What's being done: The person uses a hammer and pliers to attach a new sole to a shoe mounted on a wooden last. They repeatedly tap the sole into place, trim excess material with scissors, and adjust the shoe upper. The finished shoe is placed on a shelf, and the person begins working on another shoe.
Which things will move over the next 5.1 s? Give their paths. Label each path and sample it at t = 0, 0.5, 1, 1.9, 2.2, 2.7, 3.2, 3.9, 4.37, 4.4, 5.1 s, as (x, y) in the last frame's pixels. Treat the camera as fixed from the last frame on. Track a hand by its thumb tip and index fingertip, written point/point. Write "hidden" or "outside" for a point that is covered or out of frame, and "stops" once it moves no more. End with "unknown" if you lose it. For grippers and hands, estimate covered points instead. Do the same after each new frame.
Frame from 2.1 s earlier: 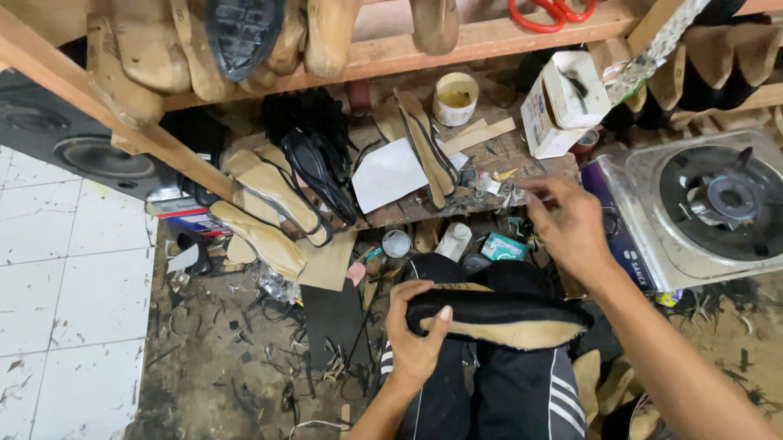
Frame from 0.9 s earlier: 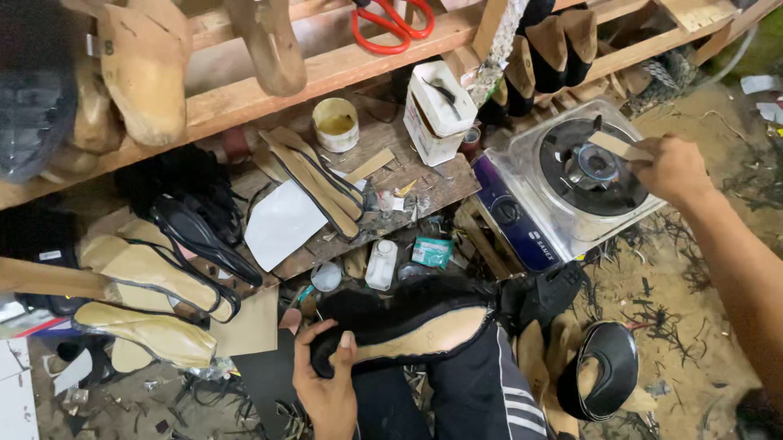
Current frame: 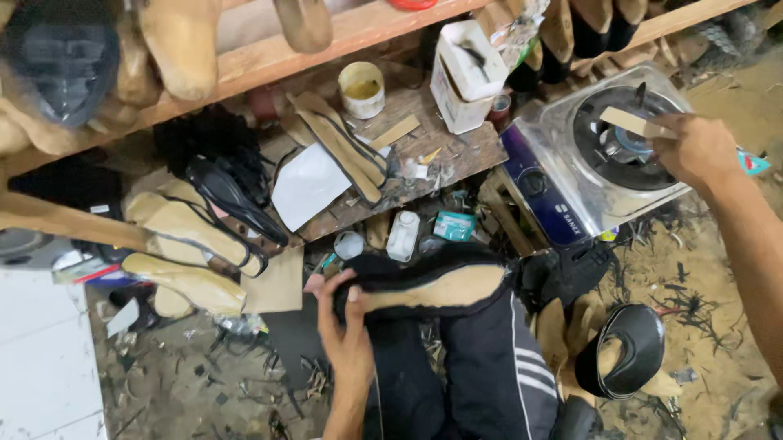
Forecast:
black shoe on wooden last: (422, 287) (410, 302) (431, 299) (438, 299) (435, 294) (433, 290) (432, 292) (435, 286) (438, 281) (439, 281) (454, 276)
tan cardboard strip: (636, 123) (394, 337) (411, 333) (417, 334) (425, 321) (426, 312) (423, 322) (414, 318) (418, 314) (426, 314) hidden
cobbler's hammer with black handle: hidden outside outside (479, 363) (585, 419) (563, 331) (544, 327) (570, 416) (491, 387) (420, 339) hidden
left hand: (352, 290)/(350, 273) (340, 321)/(354, 297) (364, 315)/(351, 297) (377, 322)/(358, 305) (374, 310)/(357, 293) (375, 303)/(357, 285) (397, 327)/(355, 287) (400, 333)/(353, 287) (402, 333)/(356, 285) (401, 334)/(355, 283) (458, 368)/(431, 301)
right hand: (646, 139)/(645, 120) (428, 343)/(409, 313) (481, 374)/(474, 342) (468, 405)/(470, 373) (493, 410)/(501, 382) (532, 357)/(527, 357) (523, 358)/(527, 352) (438, 412)/(442, 382) (423, 411)/(425, 377) (397, 383)/(405, 352) (547, 397)/(549, 372)

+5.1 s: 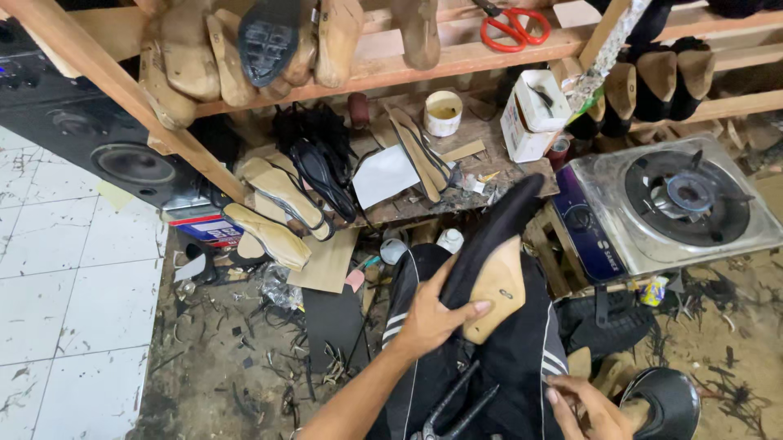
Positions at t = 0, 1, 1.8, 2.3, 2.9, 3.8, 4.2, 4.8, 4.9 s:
black shoe on wooden last: (492, 259) (490, 323) (365, 352) (432, 373) (420, 373) stops
black metal pliers: (458, 406) (458, 406) (457, 424) (493, 178) stops
black ruffled strap with buckle: hidden hidden hidden hidden hidden (385, 222) (426, 313) (418, 366) (417, 367)
left hand: (485, 307)/(472, 258) (449, 296)/(430, 253) (353, 374)/(331, 319) (422, 392)/(391, 368) (330, 172)/(327, 148) (381, 236)/(385, 234) (384, 327)/(385, 311) (385, 370)/(380, 372) (384, 370)/(382, 370)
right hand: (557, 394)/(563, 373) (533, 376)/(477, 365) (472, 430)/(455, 391) (478, 192)/(488, 164) (332, 131)/(331, 124) (387, 260)/(391, 263) (455, 308)/(454, 307) (446, 357)/(450, 363) (446, 361)/(449, 367)

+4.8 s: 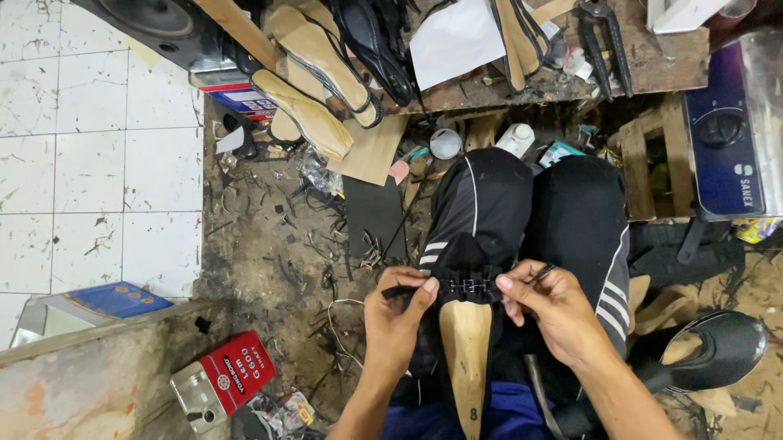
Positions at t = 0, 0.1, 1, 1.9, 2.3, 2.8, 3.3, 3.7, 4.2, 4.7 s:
black shoe on wooden last: (466, 336) (466, 336) (466, 336) (489, 351) (466, 351) (473, 374) (477, 381) (478, 380) (564, 405) (568, 410)
black ruffled strap with buckle: (469, 286) (467, 286) (490, 295) (492, 298) (461, 315) (432, 348) (430, 358) (434, 352) (566, 341) (593, 368)
left hand: (432, 286)/(426, 287) (431, 285)/(429, 285) (453, 293)/(450, 292) (445, 288)/(438, 299) (426, 290)/(430, 299) (450, 299)/(450, 312) (480, 327)/(490, 331) (472, 313)/(489, 328) (525, 327)/(525, 328) (536, 363)/(537, 360)
right hand: (502, 281)/(505, 287) (501, 284)/(503, 290) (528, 293)/(529, 300) (540, 292)/(541, 295) (519, 327)/(521, 336) (477, 384)/(500, 350) (483, 394)/(448, 314) (487, 381)/(454, 302) (579, 281)/(580, 297) (614, 302)/(607, 335)

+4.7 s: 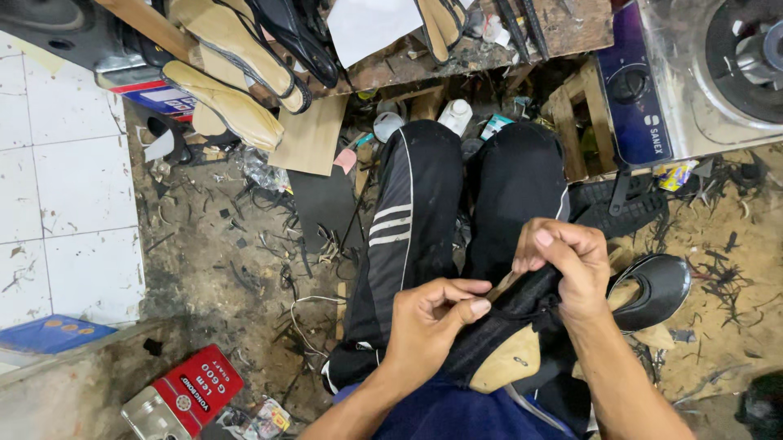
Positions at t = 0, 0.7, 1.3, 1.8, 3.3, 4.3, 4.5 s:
black shoe on wooden last: (504, 336) (524, 336) (486, 151) (489, 144) (525, 200) outside outside
cobbler's hammer with black handle: (538, 401) (538, 401) (520, 353) (674, 262) hidden hidden hidden
black ruffled strap with buckle: (529, 299) (556, 329) (515, 156) (522, 150) (521, 159) outside outside
left hand: (479, 305)/(480, 302) (526, 352)/(505, 271) (465, 188)/(499, 105) (471, 182)/(504, 105) (479, 175)/(531, 155) (441, 125)/(452, 104) (432, 125)/(455, 91)
right hand: (539, 235)/(538, 267) (565, 271)/(564, 307) (548, 344)/(537, 327) (572, 230)/(561, 227) (506, 277)/(571, 233) outside outside

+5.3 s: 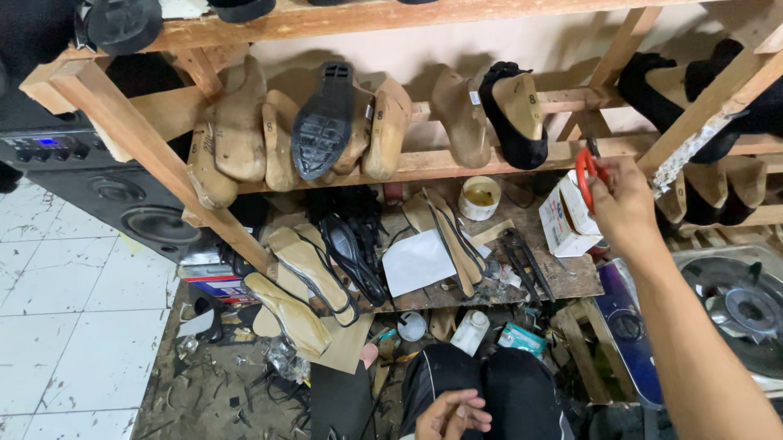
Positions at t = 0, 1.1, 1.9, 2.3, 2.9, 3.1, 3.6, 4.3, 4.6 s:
red-handled scissors: (590, 174) (523, 242) stops
bare wooden shoe last: (387, 128) (442, 177) outside outside (516, 437) (542, 432) (536, 416) (545, 434) (545, 434)
black and tan insole: (462, 242) (462, 242) (462, 242) (462, 242) (462, 242) (461, 252) (476, 228) (513, 271) (543, 293)
black and tan insole: (453, 249) (453, 249) (453, 249) (453, 249) (453, 249) (453, 249) (459, 234) (474, 270) (450, 233)
left hand: (466, 395)/(477, 383) (450, 224)/(434, 218) outside/(445, 424) (403, 420)/(403, 402) (431, 371)/(434, 355) (460, 379)/(463, 363) (455, 373)/(457, 359) (493, 301)/(465, 264) (463, 248)/(436, 220)
right hand: (592, 179)/(597, 164) (489, 259)/(480, 232) outside outside (550, 425)/(540, 403) (498, 314)/(500, 295) (504, 282)/(506, 283) (533, 323)/(542, 306) (581, 348)/(596, 340)

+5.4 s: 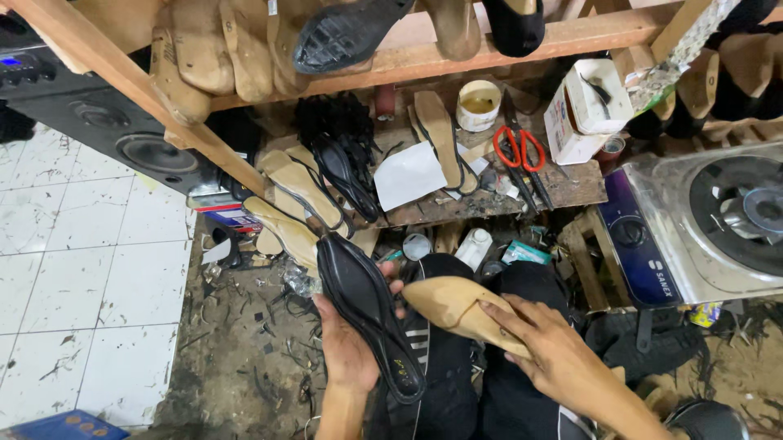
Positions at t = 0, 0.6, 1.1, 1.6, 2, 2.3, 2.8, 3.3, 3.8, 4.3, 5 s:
bare wooden shoe last: (471, 312) (468, 390) (440, 366) (438, 352) (437, 350) (437, 348) (435, 347) (452, 353) (472, 362) (511, 332) (526, 308)
black and tan insole: (369, 314) (423, 296) hidden hidden hidden hidden hidden (407, 267) (435, 273) (492, 271) (523, 277)
left hand: (322, 292)/(368, 258) (405, 346)/(447, 308) (397, 295)/(455, 294) (388, 286)/(444, 280) (390, 285)/(444, 281) (389, 285)/(443, 280) (388, 284)/(443, 280) (397, 315)/(462, 286) (401, 322)/(484, 290) (522, 357)/(488, 271) (495, 304)/(504, 268)
right hand: (507, 358)/(484, 295) (485, 435)/(497, 371) outside/(487, 384) (479, 424)/(484, 374) (484, 425)/(486, 375) (483, 422)/(486, 374) (481, 420)/(485, 372) outside/(489, 389) (516, 414)/(503, 379) (546, 392)/(533, 346) (547, 359)/(495, 307)

